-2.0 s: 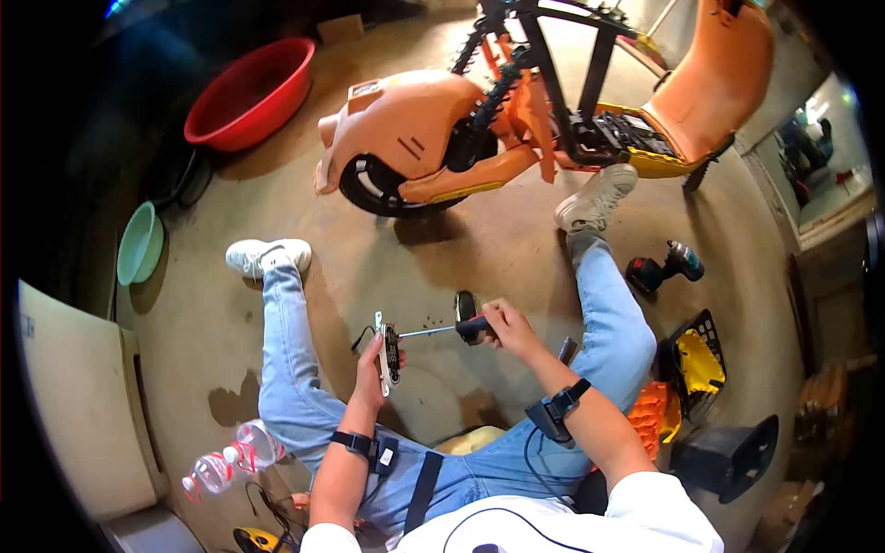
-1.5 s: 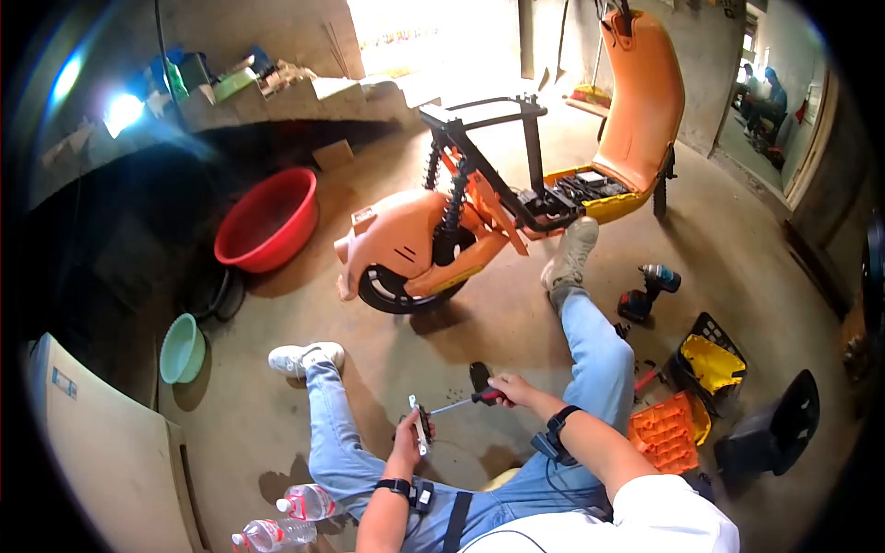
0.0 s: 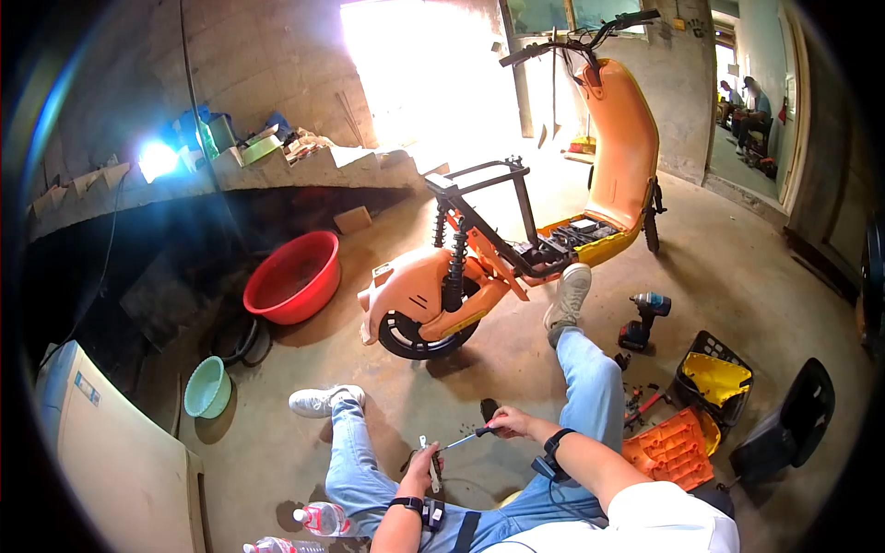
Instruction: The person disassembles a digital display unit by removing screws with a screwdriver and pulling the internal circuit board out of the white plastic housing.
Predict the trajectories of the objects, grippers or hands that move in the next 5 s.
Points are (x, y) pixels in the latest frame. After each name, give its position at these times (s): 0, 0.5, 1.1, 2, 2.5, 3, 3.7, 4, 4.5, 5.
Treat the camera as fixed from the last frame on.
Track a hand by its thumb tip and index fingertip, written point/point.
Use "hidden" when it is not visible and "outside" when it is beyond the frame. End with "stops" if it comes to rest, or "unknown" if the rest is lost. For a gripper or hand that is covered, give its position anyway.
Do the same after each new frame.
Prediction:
digital display unit with white housing: (431, 466) (432, 465) (434, 450) (429, 435) stops
red and black screwdriver: (477, 431) (479, 432) (479, 415) (470, 405) stops
left hand: (436, 440)/(434, 446) (436, 439)/(436, 444) (422, 431)/(434, 425) (431, 428)/(431, 413) stops
right hand: (487, 409)/(490, 420) (489, 407)/(493, 422) (492, 392)/(493, 401) (484, 394)/(485, 385) (482, 400)/(488, 391) stops

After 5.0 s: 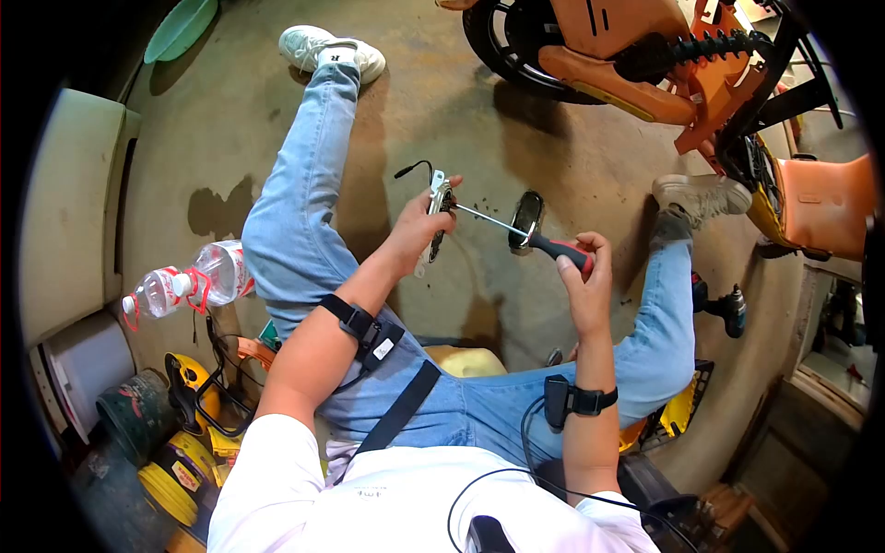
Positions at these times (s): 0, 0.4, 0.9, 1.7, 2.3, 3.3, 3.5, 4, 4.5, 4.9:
digital display unit with white housing: (437, 220) (436, 219) (436, 217) (421, 211) (422, 212) (422, 214) (424, 212) (436, 208) stops
red and black screwdriver: (532, 239) (532, 238) (537, 234) (528, 223) (520, 222) (521, 227) (523, 219) (559, 235) (548, 244) (533, 248)
left hand: (453, 221)/(460, 180) (452, 223)/(460, 180) (450, 218)/(461, 182) (433, 191)/(433, 170) (433, 192)/(434, 170) (433, 194)/(436, 171) (433, 190)/(436, 171) (426, 171)/(460, 177) (424, 170)/(469, 173) (431, 173)/(469, 177)
right hand: (562, 250)/(574, 233) (565, 248)/(576, 232) (567, 253)/(578, 233) (548, 228)/(551, 221) (539, 226)/(537, 222) (537, 226)/(536, 223) (544, 223)/(542, 220) (614, 237)/(595, 233) (605, 239)/(586, 240) (588, 241)/(571, 242)

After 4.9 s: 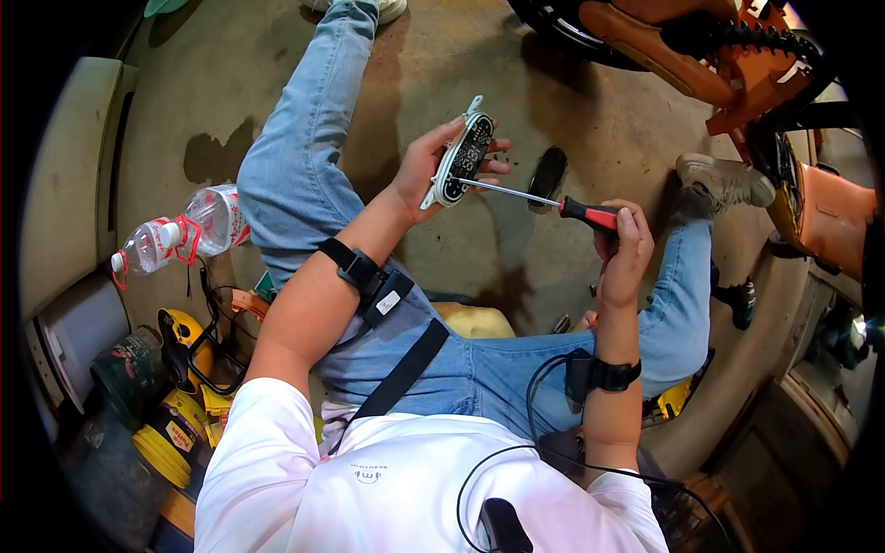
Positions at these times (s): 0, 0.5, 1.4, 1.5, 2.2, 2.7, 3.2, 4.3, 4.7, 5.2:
left hand: (458, 113)/(498, 122) (452, 113)/(477, 120) (453, 111)/(480, 127) stops
right hand: (625, 206)/(606, 205) (617, 202)/(596, 216) (596, 211)/(594, 199) (593, 211)/(590, 200) (590, 216)/(597, 191) (597, 215)/(605, 187) (593, 214)/(602, 192) (591, 213)/(601, 191) (592, 214)/(603, 190) (613, 208)/(614, 185)

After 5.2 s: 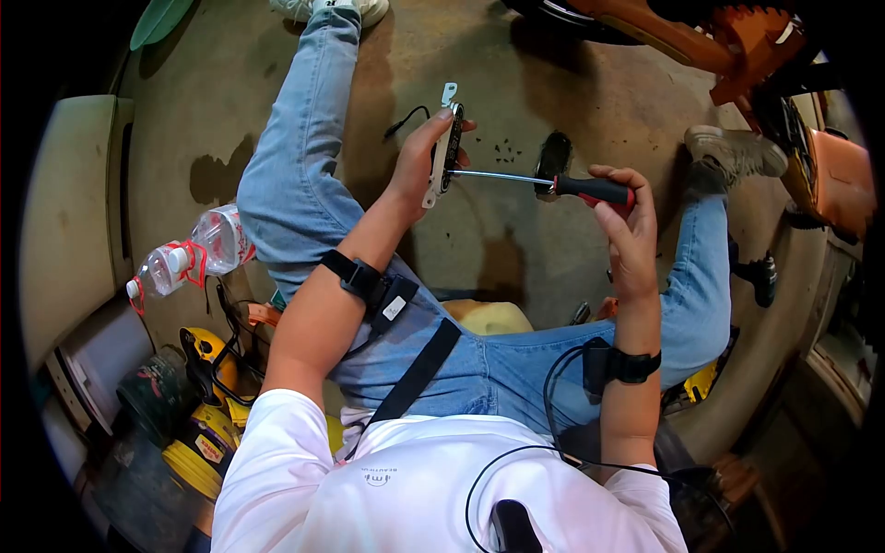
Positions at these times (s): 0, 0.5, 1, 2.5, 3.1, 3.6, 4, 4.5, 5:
red and black screwdriver: (557, 184) (581, 180) (547, 183) (535, 181) (585, 177) (570, 181) (554, 183) (546, 184) (548, 189)
right hand: (616, 191)/(615, 166) (634, 191)/(631, 172) (572, 195)/(568, 183) (563, 185)/(555, 179) (658, 181)/(639, 173) (643, 179)/(625, 170) (617, 168)/(595, 191) (600, 180)/(595, 175) (603, 178)/(590, 180)

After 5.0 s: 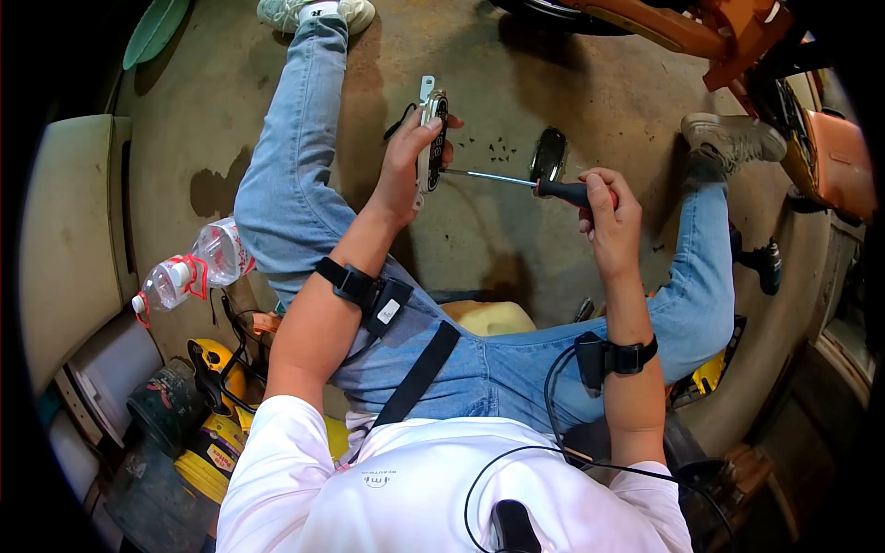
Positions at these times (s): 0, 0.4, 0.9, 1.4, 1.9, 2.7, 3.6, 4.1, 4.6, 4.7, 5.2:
right hand: (594, 172)/(582, 175) (581, 187)/(592, 167) (577, 196)/(585, 174) (580, 193)/(594, 162) (577, 195)/(587, 167) (577, 192)/(586, 169) (575, 200)/(598, 159) (578, 193)/(594, 164) (579, 204)/(597, 171) (581, 196)/(595, 168) (581, 201)/(584, 175)

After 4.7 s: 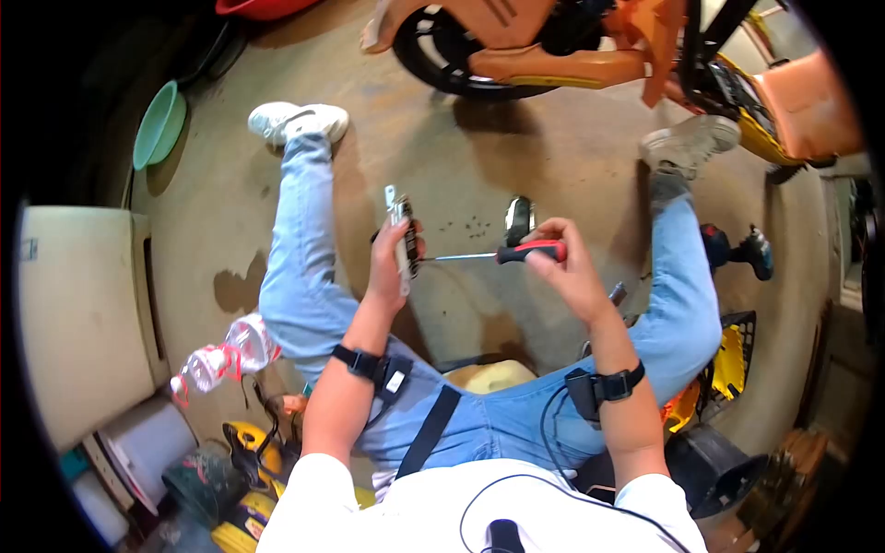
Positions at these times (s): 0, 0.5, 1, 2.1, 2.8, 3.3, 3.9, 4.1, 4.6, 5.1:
digital display unit with white housing: (404, 241) (403, 238) (391, 235) (393, 234) (397, 234) (423, 243) (493, 265) (492, 265) (489, 264) (493, 274)
red and black screwdriver: (499, 254) (501, 255) (511, 236) (502, 242) (501, 235) (554, 267) (535, 265) stops
left hand: (402, 218)/(411, 215) (401, 215)/(413, 206) (380, 211)/(395, 213) (381, 210)/(399, 212) (381, 210)/(397, 201) (395, 209)/(442, 198) (502, 284)/(502, 234) (501, 288)/(502, 237) (499, 285)/(499, 232) (499, 289)/(510, 247)
right hand: (529, 256)/(540, 228) (534, 259)/(534, 236) (538, 241)/(538, 226) (522, 246)/(524, 235) (526, 237)/(526, 225) (590, 216)/(571, 218) (502, 263)/(516, 236) (505, 260)/(516, 237) (507, 263)/(512, 237) (507, 262)/(518, 246)

